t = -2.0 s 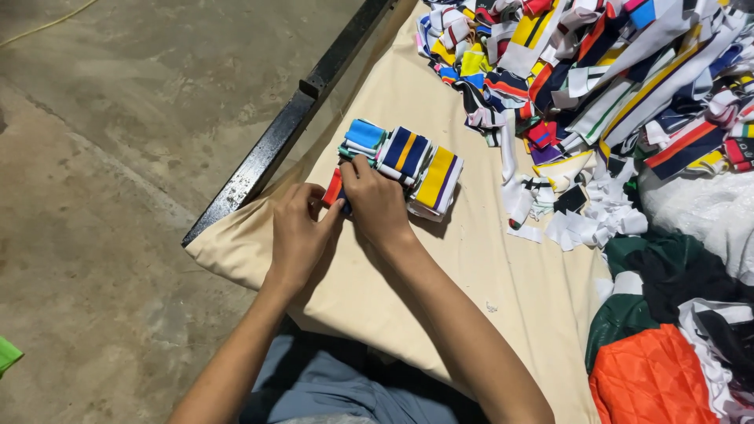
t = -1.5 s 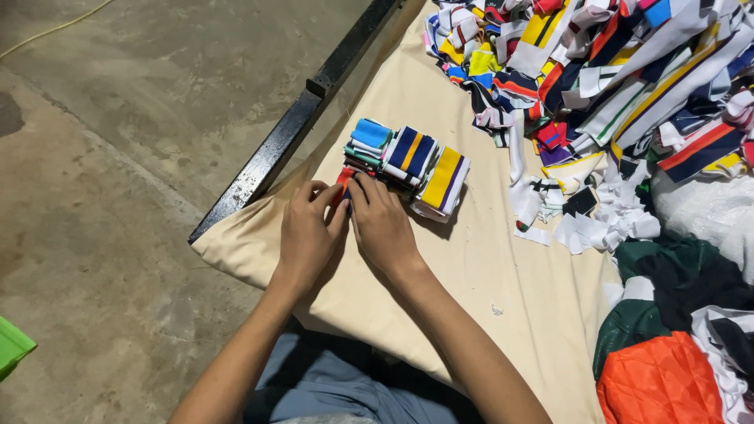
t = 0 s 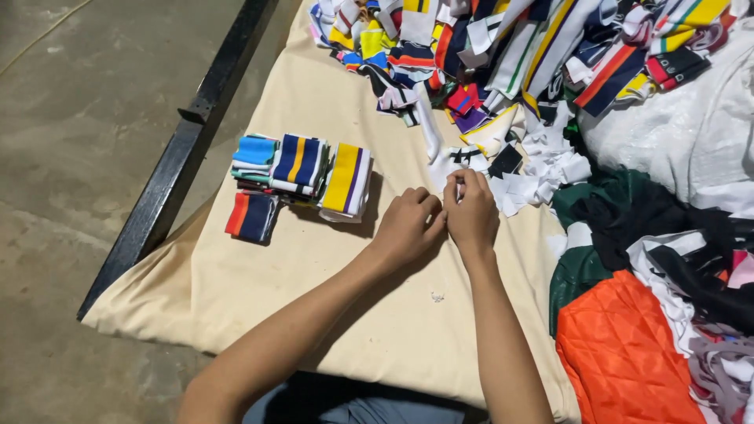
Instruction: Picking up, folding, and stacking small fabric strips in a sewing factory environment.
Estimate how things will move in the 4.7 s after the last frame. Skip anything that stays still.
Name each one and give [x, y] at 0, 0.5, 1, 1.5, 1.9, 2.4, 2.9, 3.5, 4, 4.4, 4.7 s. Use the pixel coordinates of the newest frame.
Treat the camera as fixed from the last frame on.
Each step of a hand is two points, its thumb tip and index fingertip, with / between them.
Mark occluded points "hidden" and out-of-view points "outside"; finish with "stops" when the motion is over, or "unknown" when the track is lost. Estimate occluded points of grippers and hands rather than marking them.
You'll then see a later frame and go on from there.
left hand: [446, 213]/[435, 216] [434, 210]/[431, 215] [254, 213]/[255, 206] [243, 217]/[230, 206] [248, 220]/[225, 191] [248, 216]/[232, 206] [248, 221]/[232, 208] [249, 218]/[247, 203] [248, 214]/[245, 197] [242, 212]/[232, 196] [245, 209]/[233, 200]
right hand: [452, 181]/[453, 181] [446, 184]/[455, 180] [417, 190]/[409, 200] [246, 230]/[266, 214] [255, 236]/[273, 208] [255, 233]/[268, 210] [254, 234]/[265, 207] [261, 234]/[260, 205] [242, 248]/[251, 207] [244, 243]/[252, 213] [244, 241]/[254, 210]

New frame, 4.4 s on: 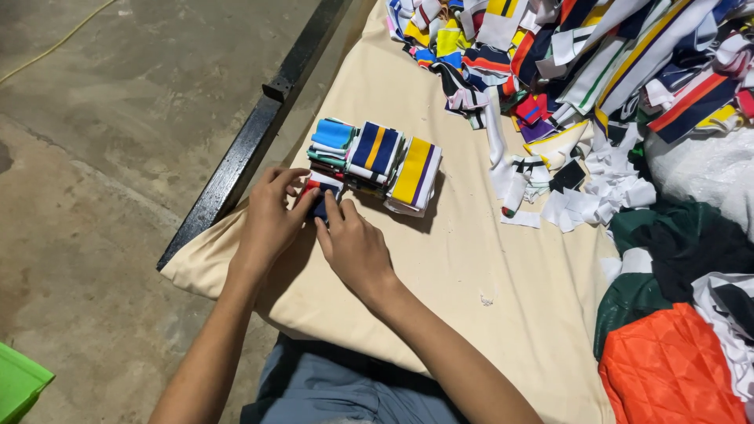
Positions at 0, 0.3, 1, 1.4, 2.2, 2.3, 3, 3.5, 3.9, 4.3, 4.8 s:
long white strip with yellow and purple stripes: [495, 133] [495, 133] [495, 133] [495, 133] [493, 146] [492, 146] [491, 152] [491, 172] [490, 156] [484, 155] [496, 178]
left hand: [316, 191]/[309, 174] [318, 189]/[307, 178] [315, 194]/[299, 177] [446, 259]/[441, 247] [492, 202]/[489, 197] [497, 202]/[497, 191] [500, 192]/[497, 193] [523, 212]/[518, 229] [488, 164]/[493, 185] [497, 170]/[495, 175] [482, 259]/[477, 258]
right hand: [317, 221]/[327, 193] [317, 219]/[328, 191] [317, 233]/[331, 194] [471, 193]/[470, 192] [522, 195]/[527, 188] [525, 196]/[530, 188] [518, 192]/[540, 182] [478, 211]/[493, 184] [495, 202]/[504, 196] [514, 206]/[505, 205] [514, 188]/[505, 182]

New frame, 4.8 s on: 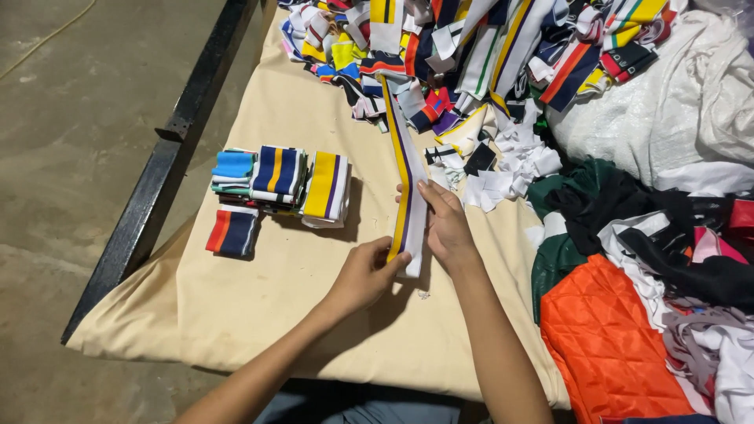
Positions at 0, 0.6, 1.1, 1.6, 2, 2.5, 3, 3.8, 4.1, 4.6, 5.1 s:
long white strip with yellow and purple stripes: [408, 177] [393, 178] [390, 193] [404, 196] [407, 195] [411, 198] [405, 205] [412, 221] [411, 221] [405, 230] [406, 234]
left hand: [404, 257]/[402, 258] [363, 204]/[390, 222] [411, 190]/[412, 193] [421, 205]/[422, 218] [396, 183]/[413, 194] [386, 192]/[392, 180] [392, 194]/[394, 184] [414, 222]/[406, 183] [409, 239]/[399, 196] [396, 224]/[395, 192] [382, 204]/[385, 173]
right hand: [418, 184]/[409, 179] [405, 206]/[390, 198] [437, 226]/[432, 226] [405, 173]/[405, 171] [415, 183]/[409, 176] [425, 188]/[422, 183] [407, 201]/[397, 202] [420, 189]/[406, 210] [433, 189]/[429, 182] [447, 185]/[444, 173] [436, 190]/[435, 188]

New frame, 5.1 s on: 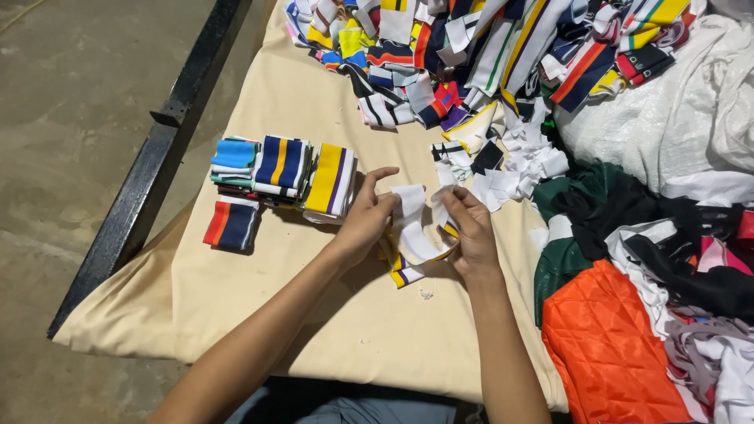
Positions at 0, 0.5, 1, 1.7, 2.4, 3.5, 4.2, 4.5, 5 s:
white-handled thread snips: [447, 180] [447, 180] [447, 180] [447, 180] [447, 180] [447, 180] [447, 180] [447, 184] [430, 176]
left hand: [391, 205]/[394, 173] [407, 210]/[408, 158] [412, 204]/[410, 161] [413, 198]/[410, 158] [420, 204]/[416, 188] [432, 220]/[439, 200] [416, 220]/[424, 191] [416, 223]/[423, 190] [407, 240]/[416, 206]
right hand: [447, 193]/[446, 191] [424, 190]/[432, 192] [423, 194]/[428, 197] [423, 190]/[424, 189] [446, 185]/[444, 184] [444, 187]/[436, 186] [438, 190]/[460, 181] [453, 200]/[458, 190] [437, 198]/[433, 170]

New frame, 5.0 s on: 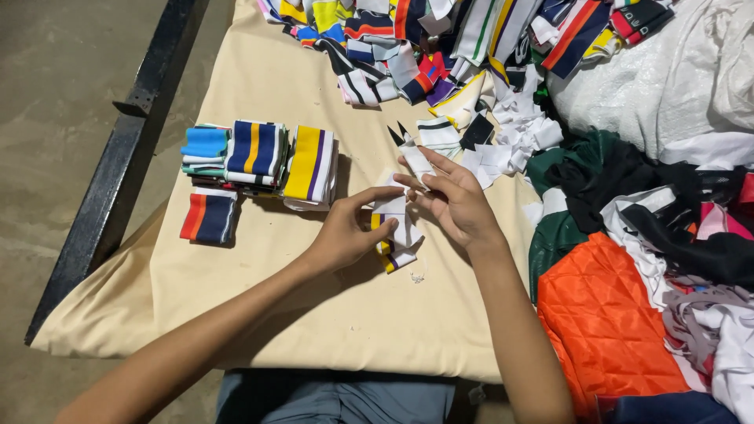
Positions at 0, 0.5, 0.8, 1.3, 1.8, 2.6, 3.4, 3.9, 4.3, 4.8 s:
white-handled thread snips: [413, 158] [433, 190] [414, 209] [421, 218] [419, 227] [415, 225] [411, 225] [408, 230] stops
left hand: [392, 227]/[400, 191] [387, 223]/[392, 183] [385, 222]/[391, 180] [391, 230]/[396, 184] [393, 239]/[403, 196] stops
right hand: [422, 181]/[418, 151] [439, 198]/[423, 183] [424, 203]/[402, 214] [431, 217]/[412, 233] [424, 225]/[406, 224] [417, 234]/[401, 236] [414, 231]/[399, 234] [409, 232]/[394, 236] stops

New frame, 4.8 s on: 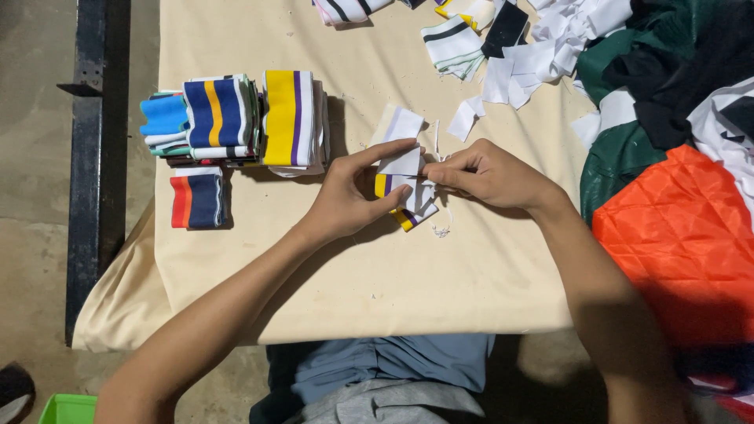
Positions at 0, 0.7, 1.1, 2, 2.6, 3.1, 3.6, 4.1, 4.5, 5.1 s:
right hand: [429, 180]/[411, 179] [427, 180]/[421, 199] [428, 180]/[421, 198] [420, 179]/[450, 207] [418, 179]/[444, 208] [417, 178]/[438, 206] [417, 179]/[417, 202] [413, 179]/[415, 204] [412, 177]/[410, 201] [411, 178]/[399, 191]

